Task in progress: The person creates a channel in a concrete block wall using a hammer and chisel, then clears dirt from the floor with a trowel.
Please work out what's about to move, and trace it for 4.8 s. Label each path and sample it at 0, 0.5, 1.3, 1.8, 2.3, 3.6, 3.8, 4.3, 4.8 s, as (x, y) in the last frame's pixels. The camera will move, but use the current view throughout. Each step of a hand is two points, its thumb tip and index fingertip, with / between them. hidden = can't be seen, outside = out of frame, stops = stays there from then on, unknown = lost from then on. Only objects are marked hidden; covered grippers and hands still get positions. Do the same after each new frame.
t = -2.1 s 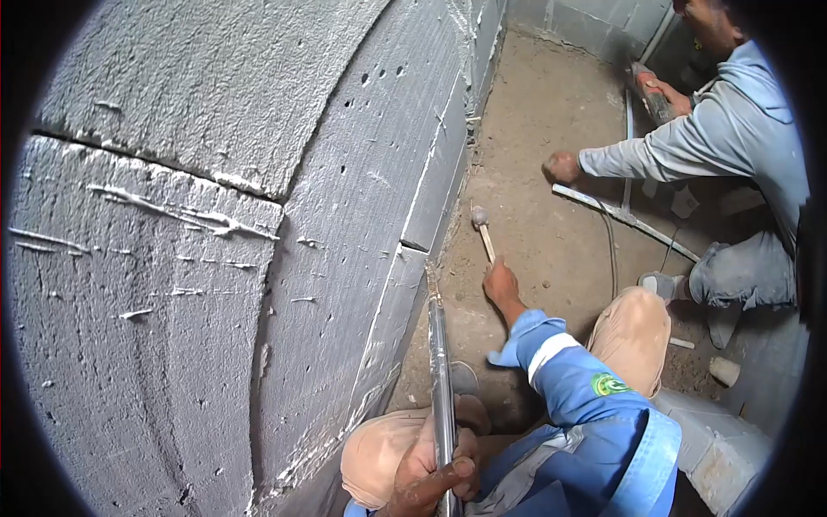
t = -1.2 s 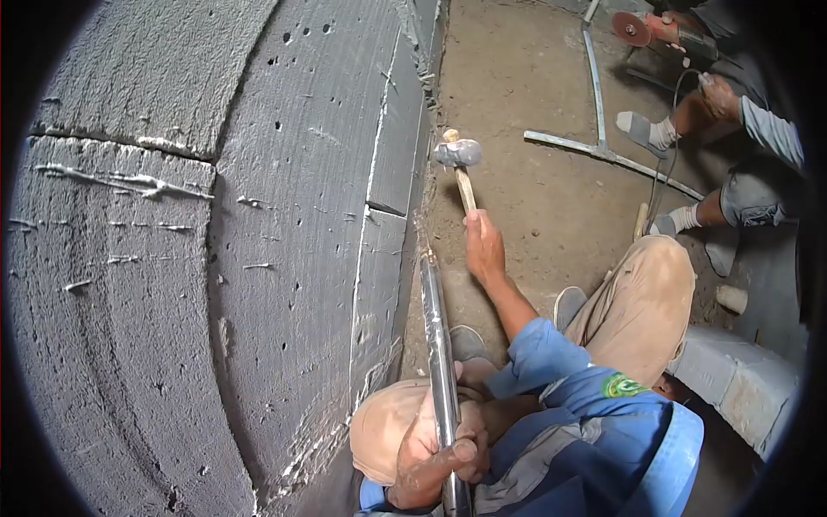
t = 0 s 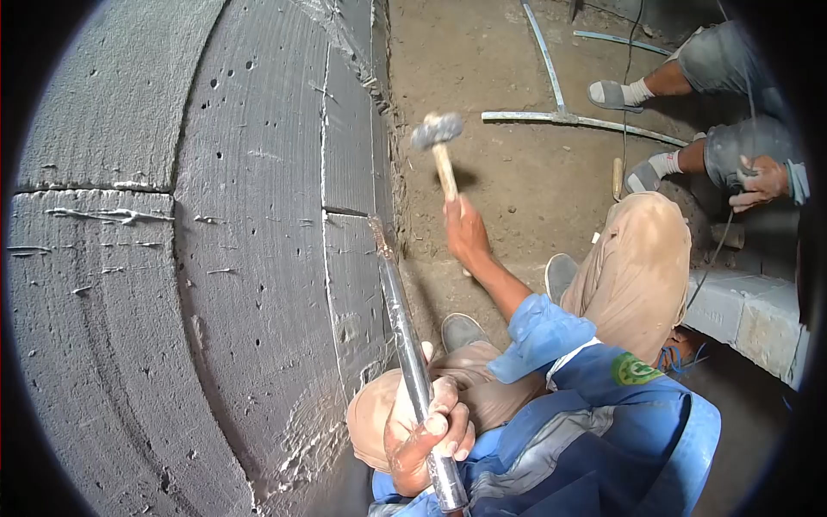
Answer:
wooden-handled hammer: (445, 169) (450, 191) (474, 125) (450, 159) (449, 250) outside (428, 33) outside outside
long steel chisel: (410, 355) (418, 363) (418, 350) (425, 353) (449, 327) (462, 24) (443, 19) (439, 16) (423, 18)
left hand: (440, 423)/(423, 348) (447, 426)/(432, 358) (442, 410)/(432, 344) (450, 415)/(439, 347) (476, 371)/(469, 315) (481, 21)/(480, 35) (464, 17)/(458, 25) (458, 10)/(455, 23) (440, 15)/(445, 25)
right hand: (448, 203)/(448, 213) (455, 215)/(454, 224) (457, 174)/(455, 179) (452, 198)/(454, 209) (453, 260)/(460, 276) outside (434, 30)/(440, 46) outside outside

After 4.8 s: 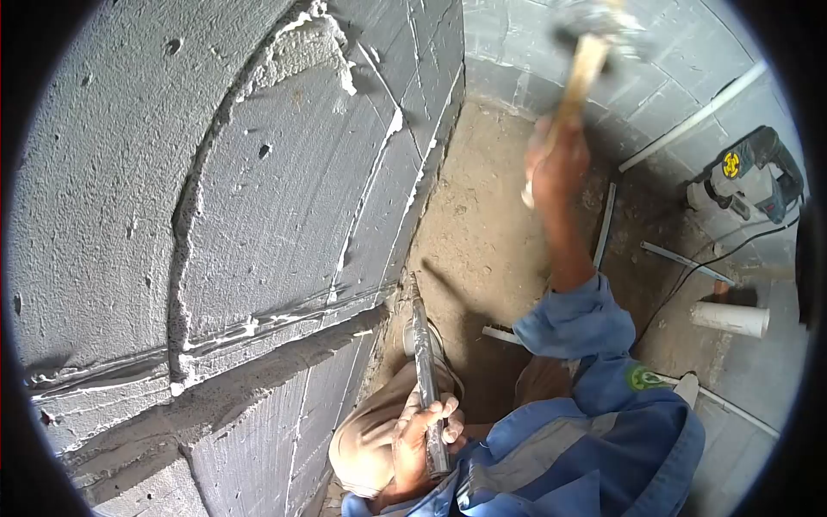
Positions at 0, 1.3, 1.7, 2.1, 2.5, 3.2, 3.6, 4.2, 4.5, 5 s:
wooden-handled hammer: (579, 85) (534, 149) (575, 50) (519, 76) (491, 118) (564, 44) (493, 161) (486, 171) (486, 186) (429, 276)
long steel chisel: (425, 368) (421, 367) (425, 339) (440, 305) (441, 308) (440, 329) (428, 338) (431, 397) (429, 400) (413, 416)
left hand: (435, 406)/(440, 398) (437, 387)/(437, 388) (441, 376)/(440, 367) (462, 349)/(458, 332) (462, 347)/(457, 335) (463, 366)/(458, 357) (447, 365)/(443, 359) (457, 413)/(451, 403) (457, 420)/(447, 397) (438, 424)/(432, 423)
right hand: (560, 128)/(528, 141) (541, 185)/(524, 208) (539, 73)/(536, 74) (523, 104)/(515, 122) (495, 138)/(497, 141) (516, 79)/(517, 71) (502, 182)/(499, 207) (491, 207)/(484, 215) (495, 218)/(492, 232) (441, 294)/(446, 298)

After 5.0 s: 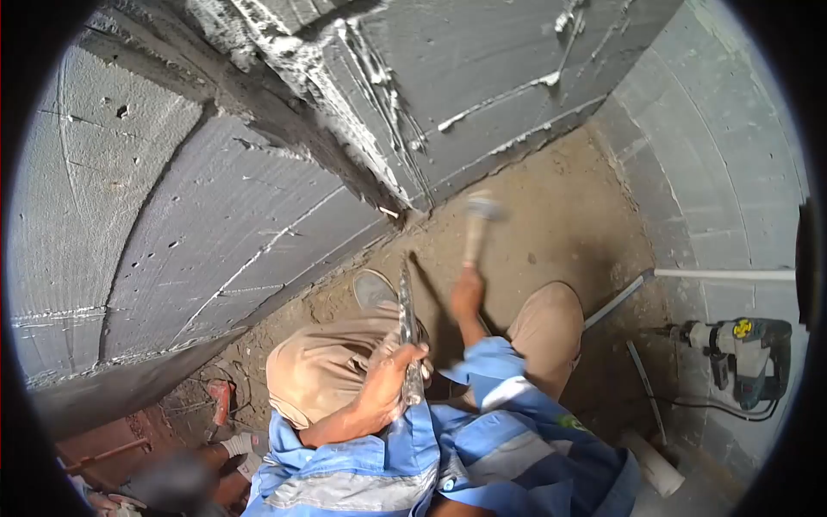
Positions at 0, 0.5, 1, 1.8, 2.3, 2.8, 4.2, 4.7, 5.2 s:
wooden-handled hammer: (476, 238) (659, 209) (510, 198) (519, 210) (447, 267) (536, 234) (592, 213) (601, 286) (613, 367)
long steel chisel: (407, 327) (419, 324) (406, 320) (411, 325) (402, 321) (409, 319) (462, 280) (443, 289) (464, 299)
left hand: (425, 348)/(418, 345) (426, 347)/(428, 337) (409, 347)/(411, 333) (400, 354)/(404, 341) (406, 349)/(412, 339) (420, 344)/(429, 328) (510, 275)/(510, 281) (480, 338)/(477, 333) (479, 379)/(488, 342)
right hand: (476, 258)/(473, 267) (583, 211)/(567, 206) (506, 238)/(487, 259) (491, 270)/(481, 279) (456, 276)/(445, 302) (515, 255)/(508, 260) (595, 229)/(580, 248) (596, 288)/(582, 299) (596, 368)/(581, 378)

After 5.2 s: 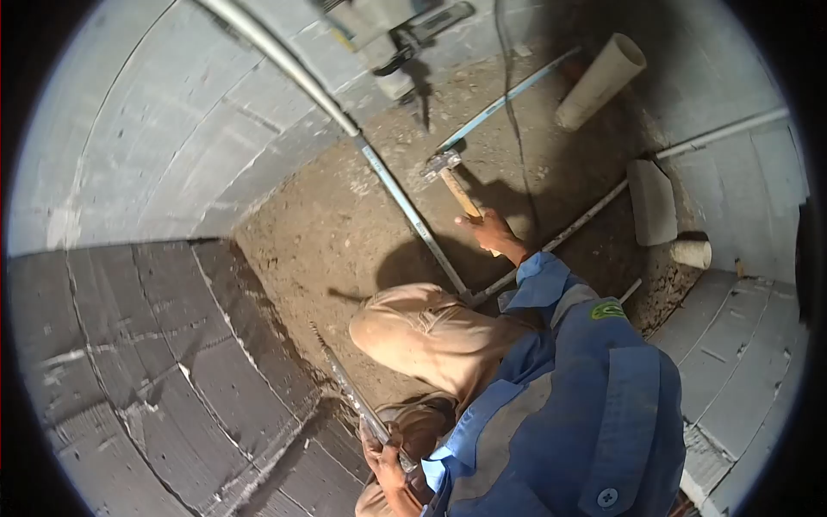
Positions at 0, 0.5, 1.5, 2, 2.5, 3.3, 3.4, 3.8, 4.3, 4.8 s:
wooden-handled hammer: (457, 191) (484, 193) (484, 193) (484, 193) (484, 193) hidden hidden hidden hidden hidden
long steel chisel: (362, 403) (379, 304) (571, 199) (560, 179) (560, 179) hidden hidden hidden hidden hidden
pointed steel trowel: hidden (552, 330) (552, 330) (552, 330) (479, 297) (305, 218) (286, 236) (256, 220) (258, 228) (248, 227)
left hand: (395, 437)/(374, 417) (447, 391)/(397, 357) (253, 396)/(225, 388) (231, 412)/(207, 411) (227, 416)/(207, 413) (242, 421)/(224, 422) (266, 422)/(249, 424) (322, 443)/(309, 447) (359, 424)/(341, 427) (396, 454)/(382, 458)
right hand: (455, 223)/(473, 232) (380, 304)/(382, 297) (566, 209)/(579, 198) (540, 341)/(550, 331) (571, 325)/(580, 305) (331, 234)/(324, 226) (305, 233)/(300, 227) (268, 229)/(267, 217) (279, 229)/(273, 224) (269, 224)/(267, 219)

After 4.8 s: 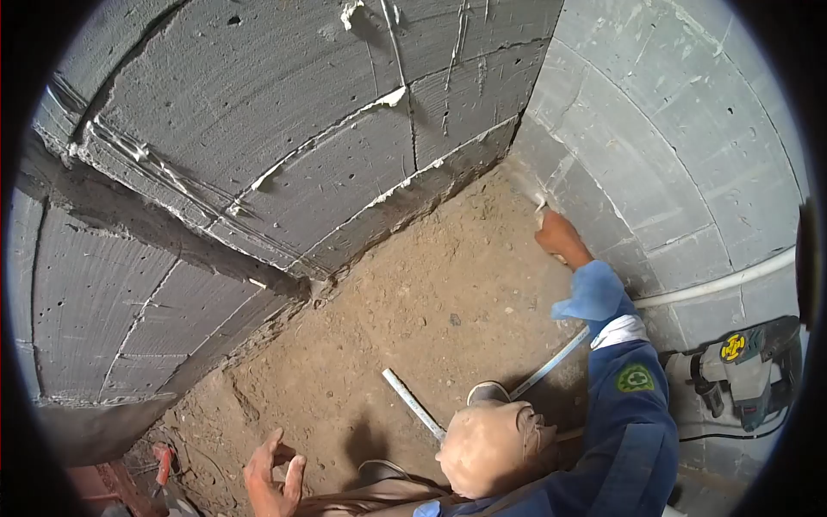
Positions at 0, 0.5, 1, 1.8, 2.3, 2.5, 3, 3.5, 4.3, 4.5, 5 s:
pointed steel trowel: (536, 198) (535, 198) (533, 200) (537, 203) (529, 215) (531, 215) (510, 216) (505, 222) (510, 224) (500, 237) (512, 238)
left hand: (301, 461)/(284, 438) (291, 465)/(273, 441) (290, 470)/(271, 444) (292, 467)/(272, 441) (290, 468)/(270, 442) (295, 466)/(274, 439) (306, 469)/(286, 439) (316, 471)/(296, 440) (322, 468)/(301, 437) (316, 465)/(295, 435) (331, 462)/(310, 431)
right hand: (543, 229)/(544, 223) (535, 231)/(537, 224) (526, 232)/(528, 226) (532, 241)/(532, 233) (531, 246)/(534, 237) (534, 249)/(535, 239) (515, 254)/(517, 242) (506, 259)/(507, 251) (504, 265)/(506, 258) (506, 270)/(510, 261) (512, 271)/(514, 260)

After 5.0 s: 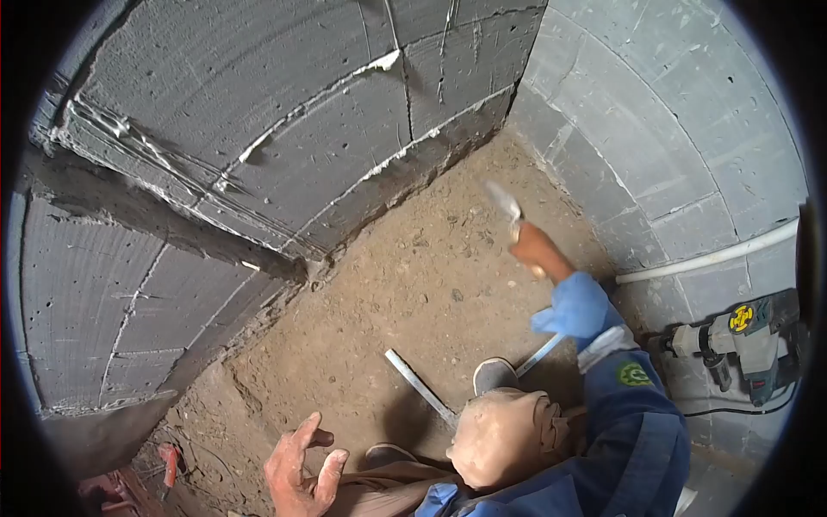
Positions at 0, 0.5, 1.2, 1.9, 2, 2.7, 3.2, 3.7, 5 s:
pointed steel trowel: (512, 211) (550, 234) (474, 225) (509, 218) (507, 184) (478, 218) (462, 234) (461, 238) (448, 283)
left hand: (337, 453)/(314, 421) (338, 458)/(315, 424) (327, 459)/(301, 428) (320, 465)/(298, 434) (319, 465)/(296, 435) (329, 461)/(303, 427) (345, 468)/(315, 431) (348, 471)/(319, 434) (336, 502)/(312, 467)
right hand: (513, 244)/(515, 233) (528, 262)/(530, 264) (470, 247)/(473, 253) (496, 245)/(507, 230) (497, 227)/(508, 213) (489, 255)/(495, 232) (460, 278)/(470, 253) (451, 280)/(455, 269) (432, 310)/(436, 311)

